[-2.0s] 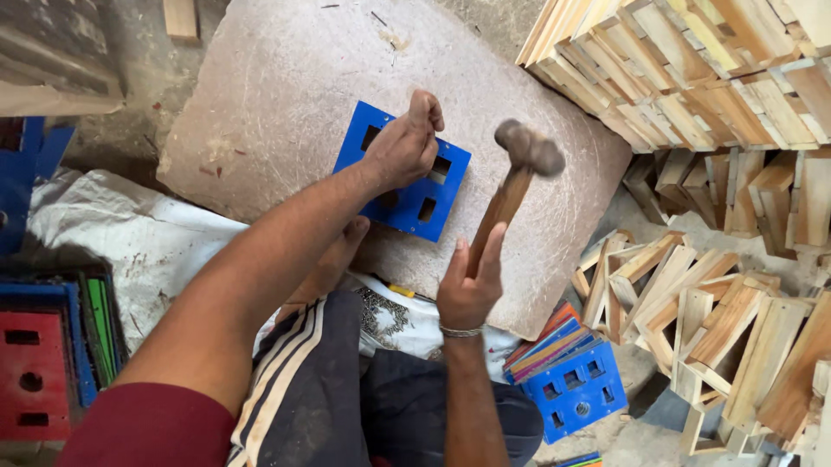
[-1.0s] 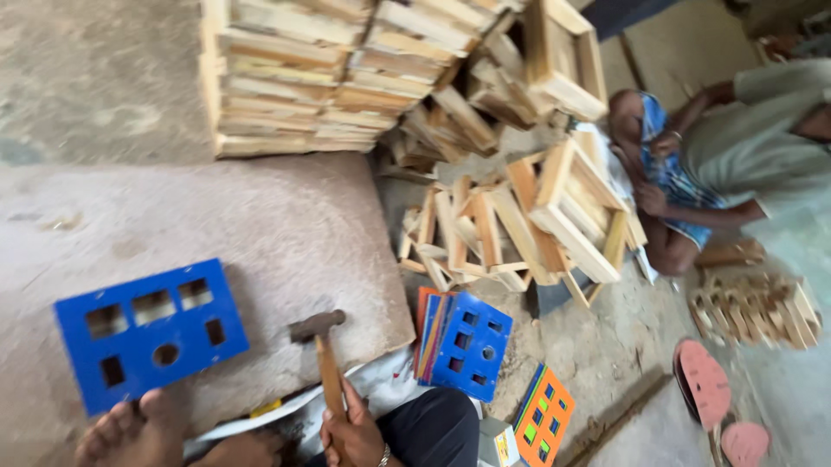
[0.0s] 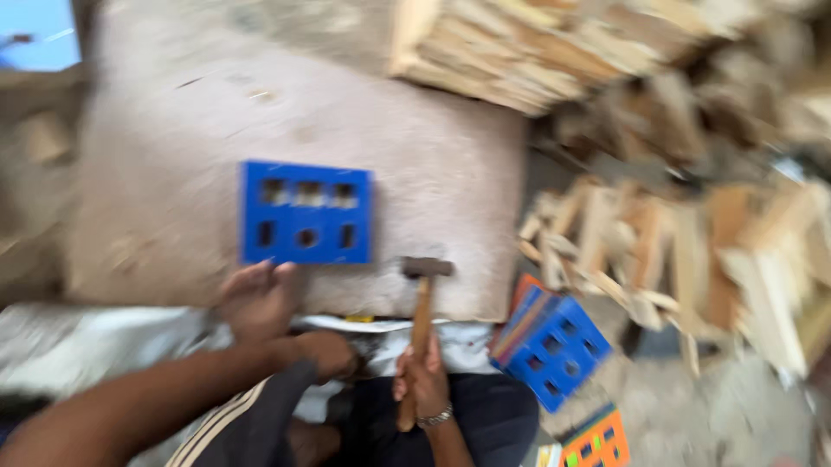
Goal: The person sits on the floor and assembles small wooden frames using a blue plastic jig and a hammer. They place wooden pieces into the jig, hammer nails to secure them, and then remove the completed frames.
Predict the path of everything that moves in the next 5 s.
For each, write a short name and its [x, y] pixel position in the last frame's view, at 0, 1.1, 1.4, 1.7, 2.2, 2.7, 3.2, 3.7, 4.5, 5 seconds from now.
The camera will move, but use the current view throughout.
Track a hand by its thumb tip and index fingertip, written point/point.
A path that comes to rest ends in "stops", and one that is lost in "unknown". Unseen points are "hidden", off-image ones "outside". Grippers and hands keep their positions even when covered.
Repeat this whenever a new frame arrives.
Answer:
ball-peen hammer with wooden handle: [421, 318] [410, 314] [351, 260] [307, 213] [303, 208] [302, 209] [439, 222] [295, 216] [437, 312] [436, 313]
wooden box with blue faceplate attached: [306, 214] [289, 228] [284, 230] [279, 231] [278, 232] [277, 234] [273, 237] [274, 237] [324, 215] [23, 39]
left hand: [300, 289]/[282, 280] [270, 184]/[272, 179] [268, 183]/[270, 182] [267, 183]/[243, 150] [266, 181]/[237, 153] [266, 182]/[233, 149] [248, 185]/[228, 153] [247, 182]/[230, 156] [294, 240]/[308, 240] [100, 119]/[127, 109]
right hand: [405, 351]/[423, 324] [391, 354]/[423, 316] [346, 318]/[369, 273] [313, 267]/[322, 221] [312, 261]/[320, 216] [315, 265]/[322, 220] [342, 272]/[373, 241] [309, 263]/[318, 220] [424, 341]/[451, 311] [422, 340]/[449, 310]

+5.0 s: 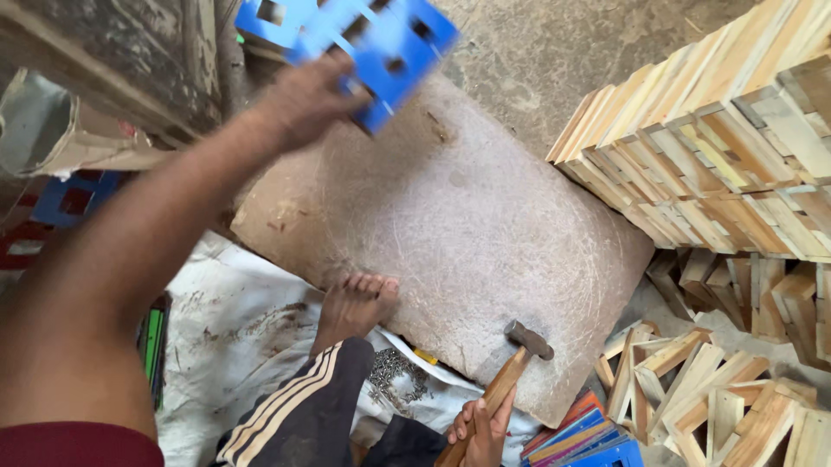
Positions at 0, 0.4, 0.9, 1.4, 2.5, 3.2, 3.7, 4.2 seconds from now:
ball-peen hammer with wooden handle: [504, 381] [504, 394] [480, 384] [463, 406] [497, 389] [567, 363] [502, 391] [500, 337]
wooden box with blue faceplate attached: [374, 49] [326, 8] hidden hidden [300, 75] stops
open shallow wooden box: hidden hidden outside outside [484, 256] [479, 278] [473, 273] [503, 279]
left hand: [347, 107]/[369, 108] [315, 57]/[323, 52] [618, 374]/[655, 355] outside [460, 242]/[468, 214] [460, 273]/[466, 256] [429, 283]/[427, 216] [449, 262]/[451, 248]
right hand: [483, 402]/[516, 385] [477, 414]/[510, 395] [457, 410]/[488, 389] [457, 410]/[482, 388] [479, 411]/[509, 391] [530, 411]/[576, 401] [466, 432]/[508, 406] [467, 394]/[492, 382]

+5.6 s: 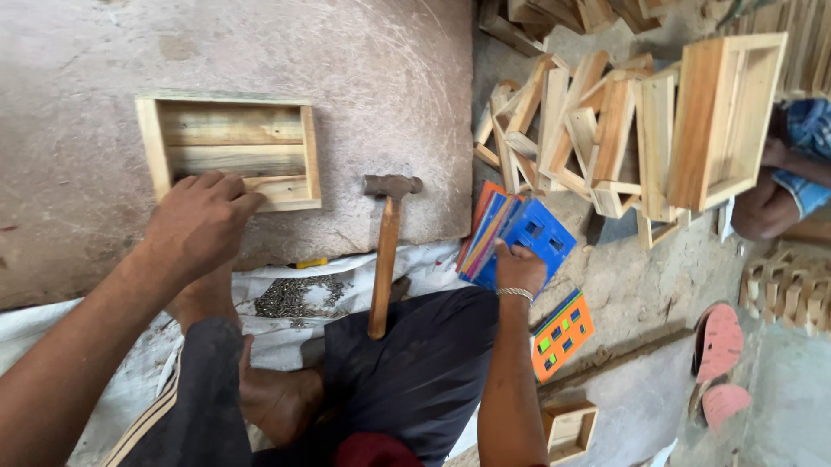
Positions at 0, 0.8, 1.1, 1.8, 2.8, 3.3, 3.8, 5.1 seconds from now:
ball-peen hammer with wooden handle: [387, 240] [387, 240] [387, 240] [387, 240] [387, 240] [381, 244] [367, 228] [367, 228]
open shallow wooden box: [231, 153] [246, 175] [255, 173] [255, 156] [253, 154] [243, 154] stops
blue plastic faceplate with cutouts: [532, 246] [223, 171] [229, 170] [241, 151] [252, 148] [241, 147] stops
left hand: [237, 212]/[260, 198] [124, 146]/[122, 138] [129, 123]/[123, 99] [137, 118]/[139, 109] [142, 152]/[138, 142] [299, 317]/[303, 308] [263, 277]/[261, 273] [257, 97]/[264, 99]
right hand: [499, 244]/[514, 251] [244, 242]/[242, 215] [273, 245]/[269, 187] [285, 224]/[287, 178] [290, 239]/[319, 170] [366, 294]/[401, 257] [330, 263]/[337, 241] [271, 217]/[273, 190]

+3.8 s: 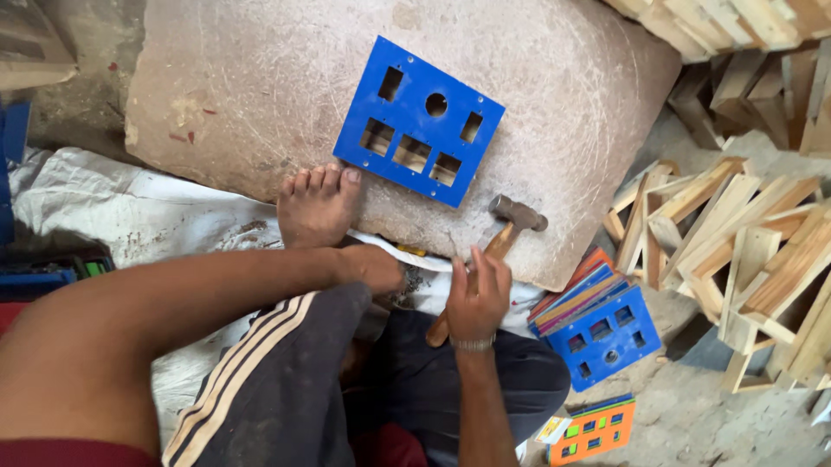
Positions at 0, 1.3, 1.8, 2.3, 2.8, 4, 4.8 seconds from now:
ball-peen hammer with wooden handle: [493, 250] [493, 250] [493, 250] [489, 261] [519, 192] [504, 154] [716, 298]
left hand: [385, 244]/[383, 239] [479, 94]/[482, 98] [478, 100]/[483, 102] [481, 102]/[478, 103] [471, 101]/[482, 45] [468, 99]/[474, 42] [444, 86]/[462, 42]
right hand: [455, 264]/[474, 248] [428, 199]/[444, 178] [430, 199]/[445, 176] [467, 284]/[473, 273] [484, 240]/[531, 211] [478, 210]/[513, 174] [576, 248]/[680, 272]

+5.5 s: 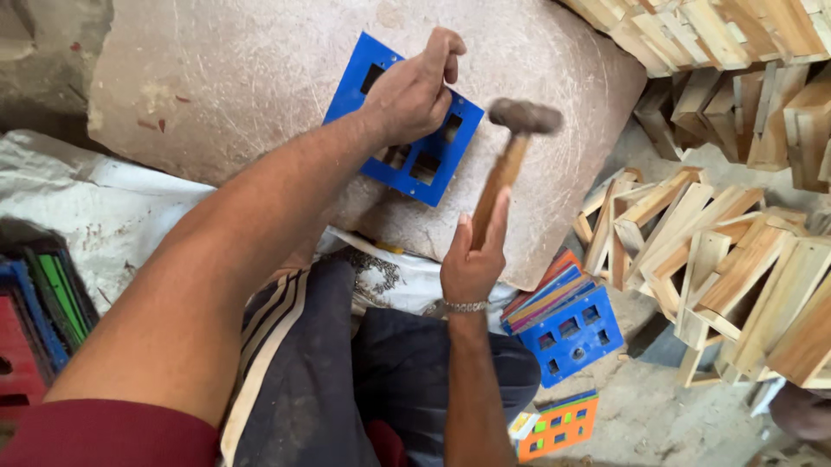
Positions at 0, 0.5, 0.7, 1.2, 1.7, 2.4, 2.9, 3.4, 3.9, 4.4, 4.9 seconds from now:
ball-peen hammer with wooden handle: [503, 175] [480, 265] [478, 262] [472, 262] [483, 261] [486, 265] [489, 265] [488, 249] [450, 141] [446, 130] [449, 132]
open shallow wooden box: [401, 126] [399, 138] [399, 138] [399, 138] [409, 140] [409, 137] [407, 135] [407, 137] [402, 141] stops
blue plastic faceplate with cutouts: [401, 119] [401, 133] [401, 133] [401, 133] [411, 135] [411, 132] [408, 129] [410, 132] [404, 136] stops
left hand: [439, 91]/[455, 54] [372, 196]/[376, 186] [334, 187]/[331, 180] [366, 204]/[364, 200] [408, 83]/[413, 79] [409, 56]/[411, 56] [403, 64]/[408, 63] [405, 72]/[411, 71] [397, 71]/[402, 15] [396, 70]/[392, 7] [397, 71]/[391, 2]
right hand: [465, 218]/[503, 191] [456, 284]/[491, 264] [449, 284]/[483, 267] [471, 268]/[505, 254] [451, 295]/[445, 297] [460, 300]/[452, 297] [483, 306]/[466, 283] [450, 296]/[483, 269] [429, 220]/[461, 185] [427, 209]/[455, 171] [428, 210]/[459, 172]

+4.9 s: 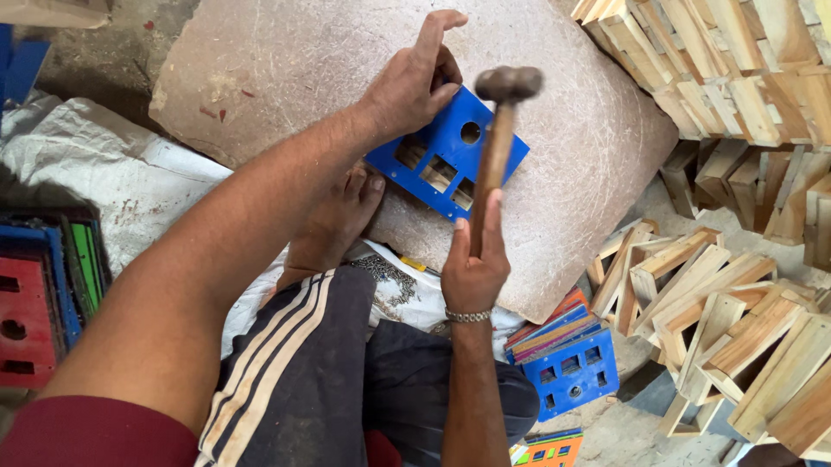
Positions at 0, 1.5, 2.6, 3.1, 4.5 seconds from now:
ball-peen hammer with wooden handle: [495, 149] [448, 299] [503, 296] [501, 293] [481, 294]
open shallow wooden box: [445, 154] [451, 153] [430, 150] [472, 140] [427, 143]
blue plastic faceplate with cutouts: [448, 149] [453, 148] [431, 146] [465, 163] [427, 138]
left hand: [450, 84]/[459, 18] [473, 115]/[476, 84] [466, 132]/[455, 104] [458, 167]/[460, 105] [403, 295]/[405, 289]
right hand: [462, 222]/[499, 189] [416, 345]/[451, 317] [468, 327]/[504, 310] [462, 337]/[501, 317] [460, 323]/[456, 301]

